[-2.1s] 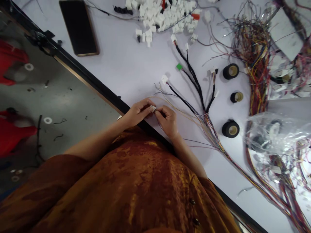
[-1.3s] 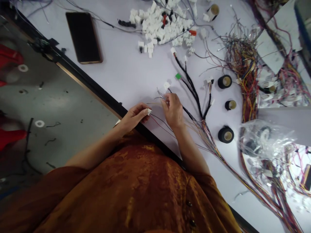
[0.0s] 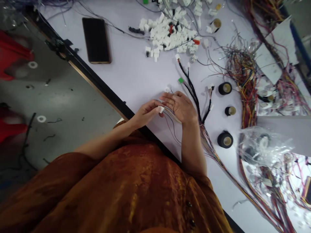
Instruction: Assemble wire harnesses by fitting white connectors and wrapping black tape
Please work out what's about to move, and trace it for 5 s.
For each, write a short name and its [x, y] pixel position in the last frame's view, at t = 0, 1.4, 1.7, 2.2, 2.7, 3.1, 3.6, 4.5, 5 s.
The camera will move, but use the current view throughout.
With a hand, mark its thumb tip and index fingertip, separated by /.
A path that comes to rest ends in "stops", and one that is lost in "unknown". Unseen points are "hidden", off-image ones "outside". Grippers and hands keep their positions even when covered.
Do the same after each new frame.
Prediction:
white multi-pin connector: [161, 109] [155, 110] [154, 109] [154, 110] [157, 113] [160, 114] [157, 113] [156, 110] [158, 113]
left hand: [163, 109]/[163, 109] [154, 107]/[156, 110] [154, 105]/[155, 108] [155, 106]/[156, 108] [158, 113]/[158, 112] [161, 114]/[159, 113] [158, 108]/[157, 112] [156, 107]/[156, 109] [161, 112]/[159, 113]
right hand: [174, 92]/[176, 97] [160, 110]/[160, 114] [159, 114]/[159, 118] [159, 114]/[159, 118] [160, 116]/[160, 121] [160, 117]/[161, 122] [161, 114]/[160, 116] [162, 115]/[161, 118] [160, 116]/[161, 121]

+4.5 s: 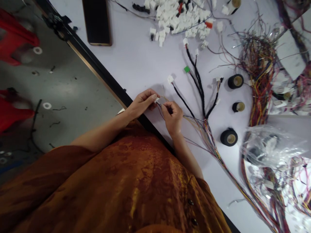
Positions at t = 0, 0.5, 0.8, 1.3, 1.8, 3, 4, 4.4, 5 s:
left hand: [158, 95]/[158, 99] [162, 101]/[160, 103] [161, 102]/[160, 104] [160, 101]/[159, 104] [158, 99]/[157, 102] [156, 95]/[157, 98] [161, 103]/[160, 105] [157, 97]/[157, 101] [155, 93]/[157, 97]
right hand: [163, 105]/[162, 108] [161, 106]/[162, 112] [161, 107]/[161, 111] [160, 107]/[160, 111] [166, 103]/[165, 106] [161, 104]/[161, 109] [162, 106]/[161, 111] [164, 90]/[164, 92] [163, 102]/[163, 106]

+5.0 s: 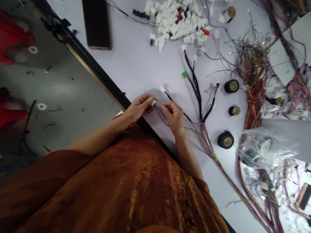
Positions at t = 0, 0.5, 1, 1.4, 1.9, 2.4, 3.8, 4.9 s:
branched wire harness with black taped ends: [202, 124] [202, 124] [202, 125] [203, 125] [203, 124] [203, 125] [204, 127] [207, 131]
white multi-pin connector: [154, 102] [155, 104] [158, 107] [159, 106] [159, 107] [159, 106] [159, 93] [164, 90]
large black tape roll: [225, 140] [225, 140] [225, 140] [225, 140] [225, 140] [225, 140] [225, 140] [191, 104]
left hand: [154, 98]/[156, 101] [157, 101]/[157, 103] [159, 105]/[158, 106] [160, 104]/[159, 106] [161, 106]/[160, 108] [163, 109]/[161, 107] [163, 95]/[162, 92] [171, 95]/[165, 96]
right hand: [162, 106]/[162, 110] [162, 106]/[162, 112] [162, 107]/[160, 114] [162, 107]/[162, 113] [161, 108]/[161, 114] [161, 109]/[160, 113] [164, 102]/[161, 105] [196, 99]/[196, 93]

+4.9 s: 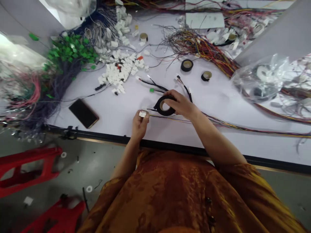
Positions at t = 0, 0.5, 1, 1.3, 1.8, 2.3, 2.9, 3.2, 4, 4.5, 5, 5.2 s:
white multi-pin connector: [143, 114] [142, 112] [142, 114] [152, 122] [150, 119] [146, 114] [152, 127] [144, 113] [143, 120] [146, 120] [156, 128] [151, 119]
large black tape roll: [166, 106] [151, 117] [165, 112] [160, 109] [169, 109] [177, 116] [170, 105] [173, 118] [179, 113] [182, 111] [174, 132] [169, 115]
left hand: [149, 113]/[147, 116] [149, 111]/[149, 114] [147, 112]/[147, 113] [156, 119]/[152, 119] [157, 117]/[151, 118] [161, 110]/[161, 113] [166, 122]/[168, 123] [157, 113]/[158, 118] [163, 114]/[163, 115] [164, 114]/[164, 116] [173, 123]/[174, 125] [169, 117]/[169, 120]
right hand: [165, 101]/[162, 97] [154, 135]/[153, 133] [163, 117]/[159, 109] [157, 111]/[162, 103] [167, 113]/[171, 104] [174, 120]/[176, 109] [170, 105]/[169, 104] [184, 106]/[181, 105] [178, 120]/[180, 106] [179, 114]/[178, 105] [172, 120]/[170, 114] [173, 128]/[174, 114]

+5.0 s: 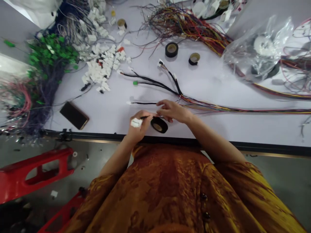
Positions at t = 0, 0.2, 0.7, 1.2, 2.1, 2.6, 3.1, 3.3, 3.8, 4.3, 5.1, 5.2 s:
branched wire harness with black taped ends: [181, 97] [179, 96] [180, 96] [181, 97] [176, 99] [167, 102] [165, 105] [164, 104] [180, 102] stops
white multi-pin connector: [136, 123] [128, 114] [125, 110] [143, 144] [121, 123] [124, 106] [122, 113] [127, 124] [116, 106] [121, 114] [117, 111] [124, 122]
large black tape roll: [159, 125] [154, 108] [170, 103] [166, 102] [162, 113] [159, 113] [158, 113] [158, 101] [168, 109] [180, 112] [169, 105] [174, 100]
left hand: [153, 115]/[156, 117] [148, 110]/[151, 112] [154, 110]/[153, 107] [166, 121]/[167, 120] [159, 113]/[159, 115] [158, 105]/[161, 103] [158, 109]/[162, 110] [159, 111]/[163, 112] [156, 99]/[160, 101] [159, 98]/[161, 100] [168, 98]/[164, 101] [171, 105]/[169, 104]
right hand: [155, 113]/[155, 106] [158, 120]/[159, 106] [174, 102]/[173, 94] [164, 106]/[167, 96] [165, 100]/[166, 102] [165, 106]/[168, 107] [161, 104]/[165, 104] [158, 96]/[156, 91] [174, 116]/[169, 112] [179, 115]/[178, 99] [174, 124]/[170, 119] [179, 109]/[178, 109]

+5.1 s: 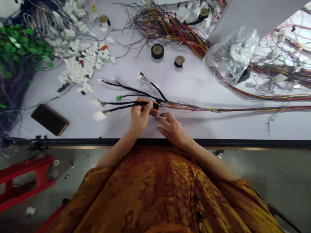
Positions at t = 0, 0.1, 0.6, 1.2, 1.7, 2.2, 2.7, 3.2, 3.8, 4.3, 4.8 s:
white multi-pin connector: [99, 116] [108, 127] [104, 123] [133, 149] [145, 168] [124, 145] [105, 92] [170, 176] [115, 113] [118, 104] [112, 91]
large black tape roll: [155, 107] [160, 103] [168, 115] [164, 95] [159, 107] [173, 96] [167, 113] [157, 108] [172, 104] [170, 108] [185, 96]
left hand: [153, 101]/[150, 104] [157, 107]/[156, 106] [154, 101]/[152, 104] [158, 111]/[158, 112] [165, 115]/[168, 113] [160, 111]/[159, 112] [168, 99]/[163, 101] [168, 118]/[170, 118] [168, 108]/[166, 107] [167, 105]/[165, 106] [167, 106]/[163, 107]
right hand: [161, 126]/[157, 121] [166, 111]/[165, 111] [169, 120]/[167, 105] [164, 95]/[163, 86] [163, 102]/[163, 102] [176, 95]/[174, 86] [170, 122]/[170, 109] [158, 106]/[156, 103] [171, 112]/[167, 101] [161, 116]/[162, 121] [176, 103]/[179, 99]

